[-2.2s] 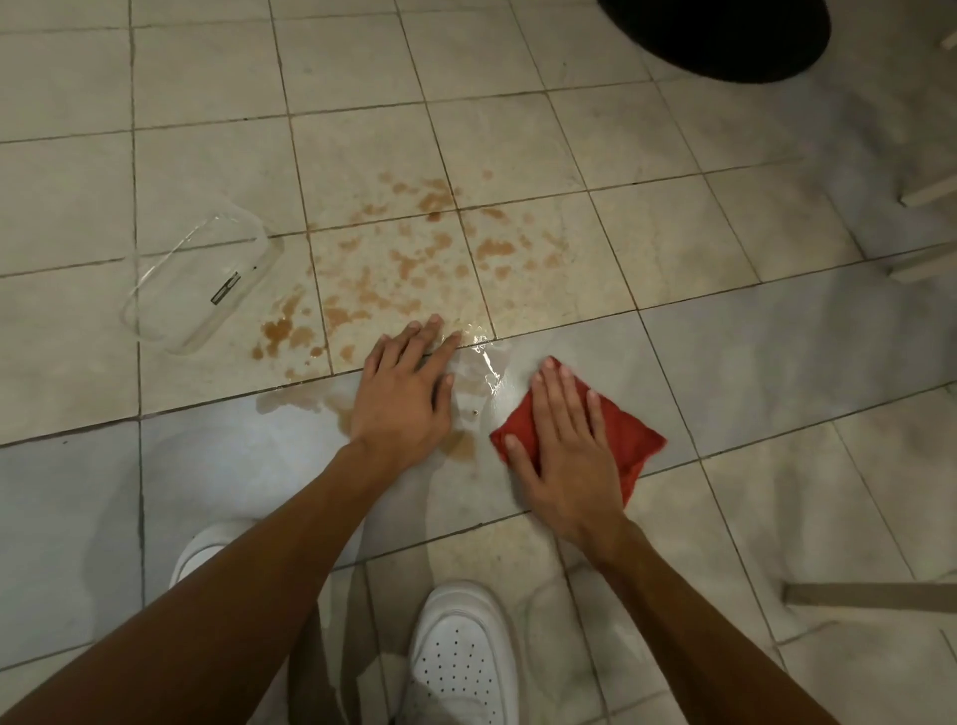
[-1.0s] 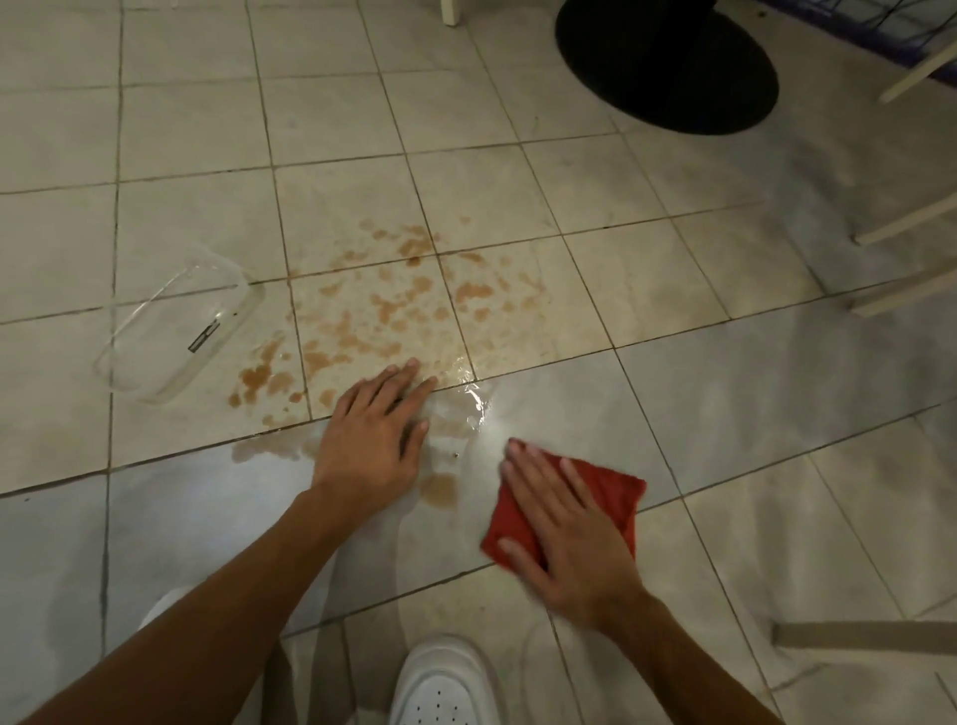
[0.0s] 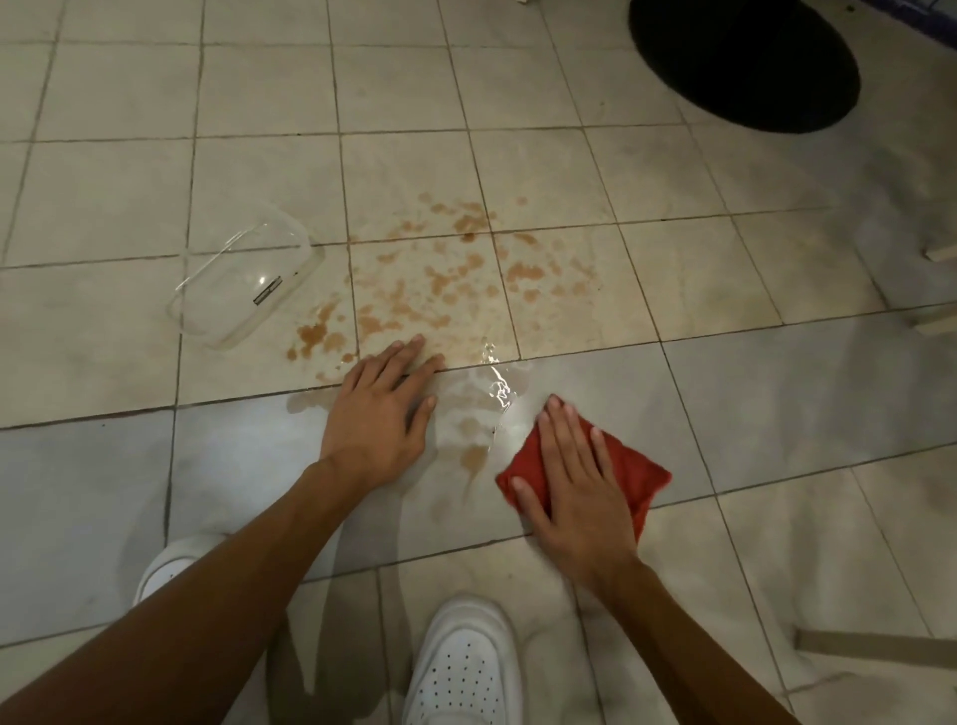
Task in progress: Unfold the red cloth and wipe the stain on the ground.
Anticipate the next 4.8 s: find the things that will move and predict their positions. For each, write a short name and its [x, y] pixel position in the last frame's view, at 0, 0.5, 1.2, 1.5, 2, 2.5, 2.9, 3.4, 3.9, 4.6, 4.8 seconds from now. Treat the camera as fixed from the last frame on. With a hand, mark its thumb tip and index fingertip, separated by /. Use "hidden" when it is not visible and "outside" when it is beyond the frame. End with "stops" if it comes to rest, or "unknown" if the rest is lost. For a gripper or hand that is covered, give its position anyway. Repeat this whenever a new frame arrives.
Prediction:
red cloth: [583, 474] [565, 474] [537, 491] [557, 508] [537, 487] [513, 479] [518, 467] [504, 476] [524, 476] [476, 472] [469, 497]
left hand: [428, 396]/[431, 353] [427, 398]/[430, 355] [418, 399]/[425, 359] [416, 399]/[424, 359] [414, 401]/[423, 359] [404, 401]/[414, 361] [400, 399]/[409, 361] [399, 398]/[410, 361] [397, 397]/[409, 361] [379, 394]/[396, 360] [374, 393]/[395, 360]
right hand: [521, 475]/[551, 414] [499, 461]/[542, 406] [486, 480]/[508, 417] [508, 502]/[505, 443] [484, 477]/[487, 420] [457, 477]/[452, 419] [463, 466]/[458, 409] [447, 465]/[452, 408] [465, 483]/[477, 418] [421, 466]/[441, 403] [413, 507]/[418, 436]

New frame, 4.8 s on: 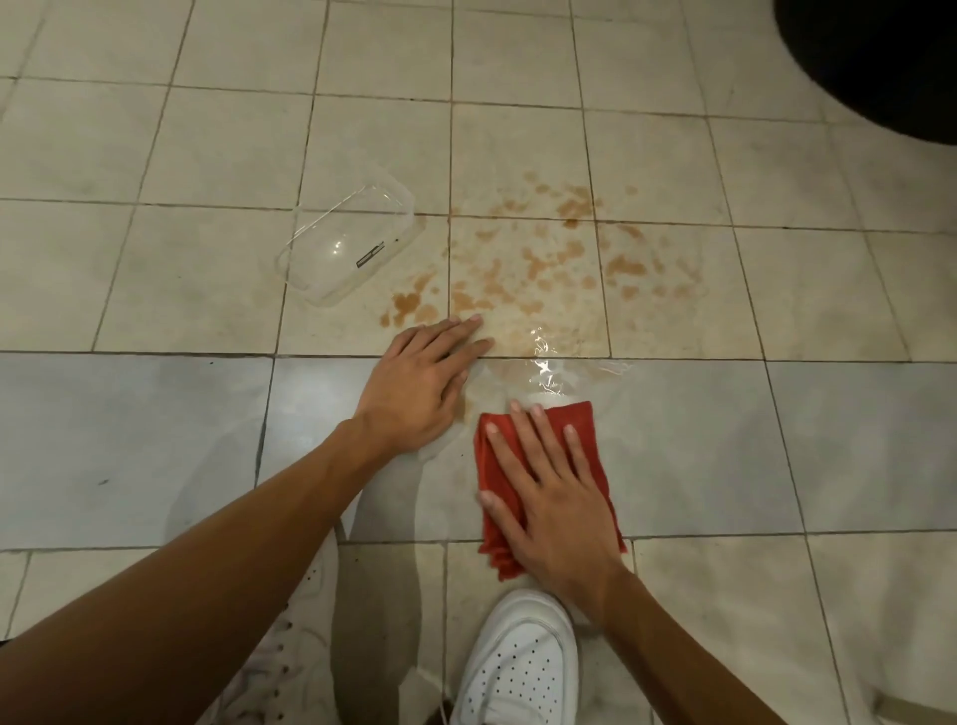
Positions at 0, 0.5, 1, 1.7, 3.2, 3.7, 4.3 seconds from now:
red cloth: [546, 487] [558, 488] [529, 490] [590, 460] [574, 453] [590, 448] [615, 422]
left hand: [463, 369]/[486, 338] [462, 367]/[483, 337] [460, 367]/[482, 337] [483, 358]/[500, 327] [487, 353]/[503, 322] [488, 354]/[503, 320] [500, 343]/[514, 310]
right hand: [488, 487]/[502, 418] [503, 495]/[499, 432] [478, 509]/[457, 452] [544, 439]/[567, 385] [517, 444]/[537, 384] [535, 434]/[561, 377] [572, 395]/[607, 350]

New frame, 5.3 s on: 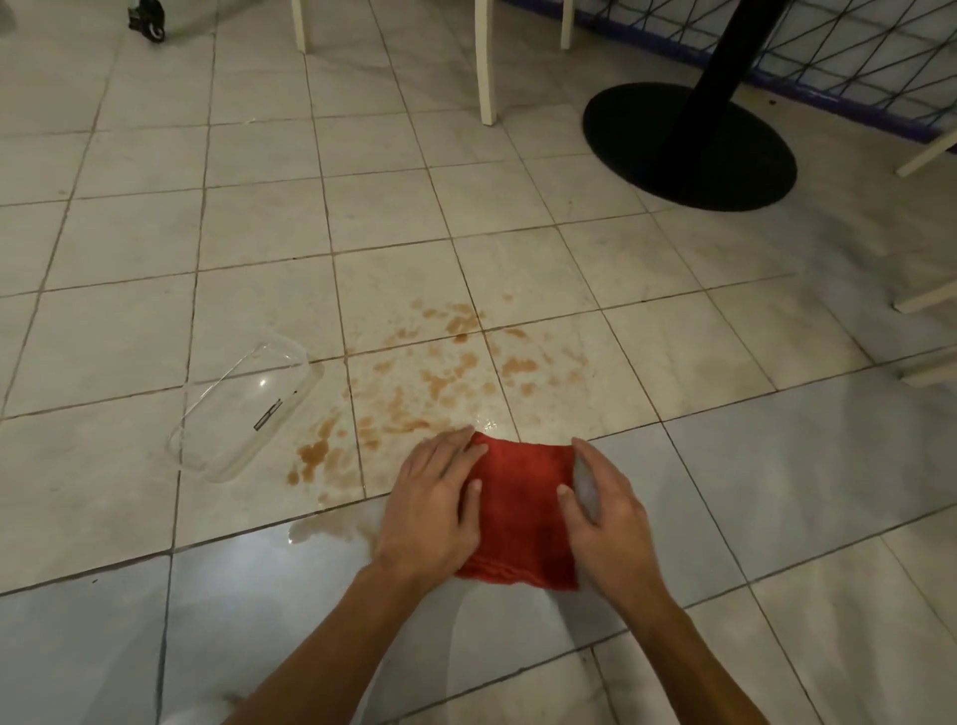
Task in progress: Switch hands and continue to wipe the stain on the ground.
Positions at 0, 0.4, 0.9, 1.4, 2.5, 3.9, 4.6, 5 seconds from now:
red cloth: [520, 510] [517, 510] [515, 494] [515, 487] [506, 490] [503, 470] [543, 456] [535, 437]
left hand: [475, 480]/[482, 446] [564, 505]/[550, 455] [566, 490]/[533, 431] [565, 492]/[540, 430] [548, 480]/[520, 427] [545, 464]/[531, 413] [586, 454]/[570, 403] [575, 434]/[560, 386]
right hand: [558, 484]/[576, 437] [642, 448]/[656, 412] [633, 450]/[651, 412] [633, 451]/[650, 412] [636, 440]/[650, 405] [641, 432]/[655, 397] stops

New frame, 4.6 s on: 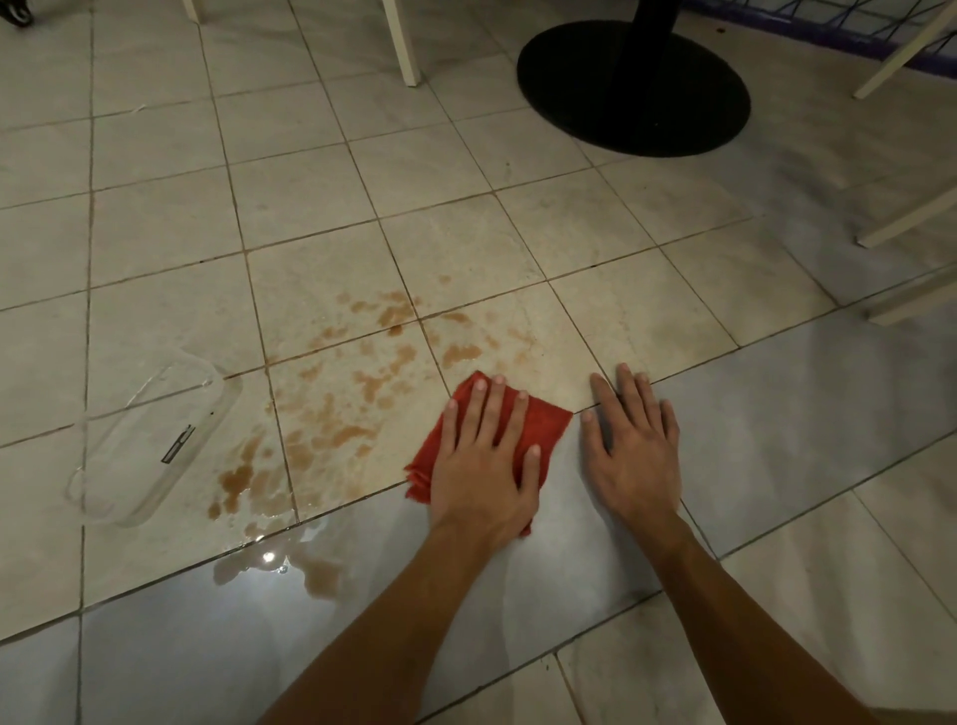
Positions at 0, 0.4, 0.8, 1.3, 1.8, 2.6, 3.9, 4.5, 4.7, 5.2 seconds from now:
red cloth: [489, 451] [479, 431] [466, 434] [492, 441] [522, 455] [516, 412] [505, 401] [510, 410] [501, 377] [500, 420]
left hand: [533, 443]/[513, 390] [520, 423]/[501, 371] [509, 422]/[490, 372] [537, 433]/[517, 381] [568, 457]/[559, 400] [557, 409]/[537, 361] [552, 407]/[533, 354] [554, 424]/[539, 370] [547, 381]/[525, 332] [543, 426]/[520, 374]
right hand: [592, 411]/[606, 370] [593, 410]/[605, 371] [612, 400]/[617, 365] [616, 398]/[622, 362] [616, 398]/[622, 362] [627, 385]/[635, 349] stops

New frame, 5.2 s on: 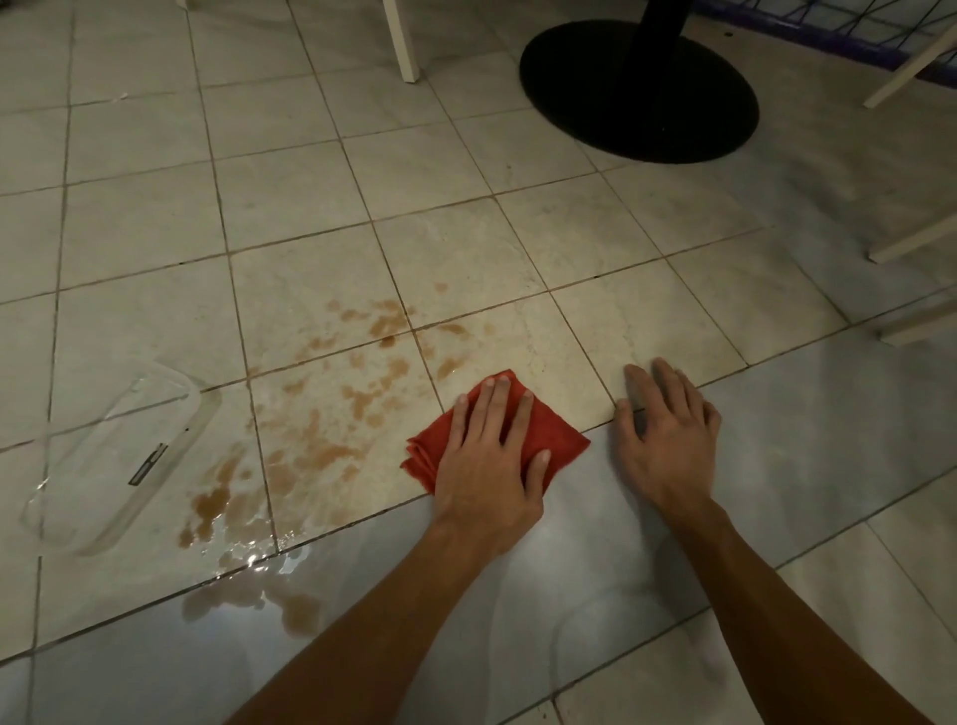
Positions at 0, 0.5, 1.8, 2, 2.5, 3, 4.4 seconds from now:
red cloth: [496, 441] [517, 403] [497, 393] [511, 440] [514, 446] [548, 425] [458, 366]
left hand: [543, 449]/[519, 391] [565, 406]/[540, 351] [547, 393]/[514, 343] [556, 446]/[527, 390] [426, 442]/[420, 390] [381, 411]/[376, 368] [358, 405]/[350, 369]
right hand: [626, 401]/[638, 367] [618, 398]/[632, 357] [618, 399]/[630, 358] [620, 399]/[630, 362] [474, 422]/[502, 377] [497, 406]/[545, 359] [412, 385]/[409, 323]

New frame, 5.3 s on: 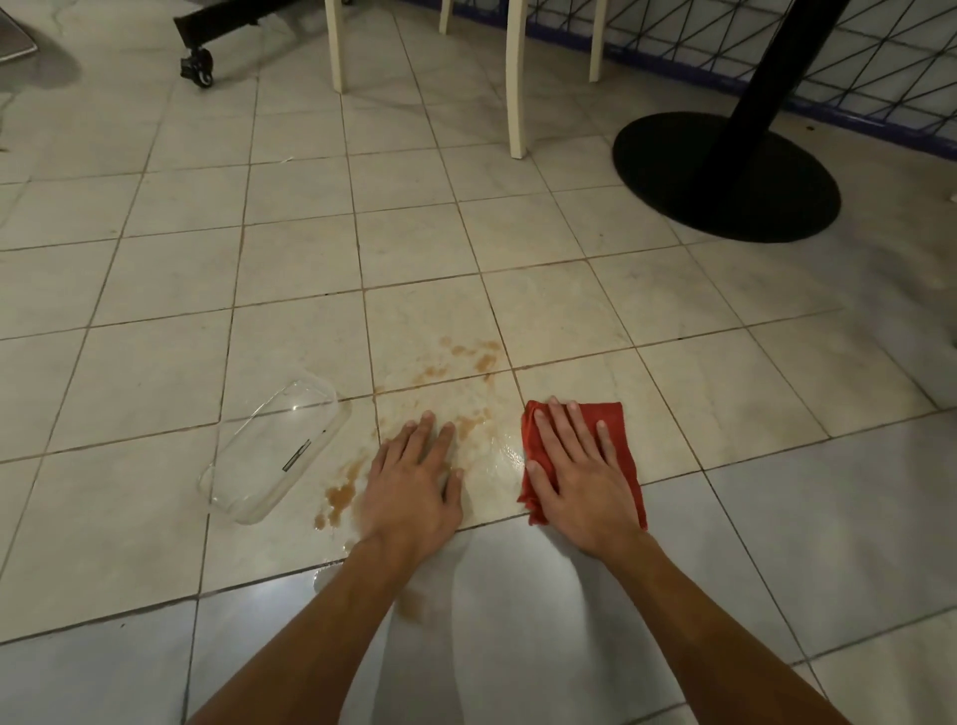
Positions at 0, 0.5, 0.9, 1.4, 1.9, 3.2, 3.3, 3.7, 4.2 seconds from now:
red cloth: [582, 465] [580, 487] [556, 437] [539, 422] [529, 417] [531, 391] [523, 418] [515, 419] [530, 440]
left hand: [458, 466]/[447, 418] [456, 469]/[445, 416] [444, 458]/[434, 410] [440, 455]/[432, 415] [440, 456]/[431, 415] [439, 457]/[431, 415] [439, 456]/[430, 415] [438, 460]/[428, 421] [436, 465]/[425, 425]
right hand: [535, 459]/[546, 407] [544, 462]/[572, 416] [517, 418]/[535, 374] [497, 407]/[510, 362] [488, 410]/[491, 366] [490, 380]/[496, 339] [483, 422]/[476, 376] [474, 418]/[471, 373] [490, 447]/[482, 398]

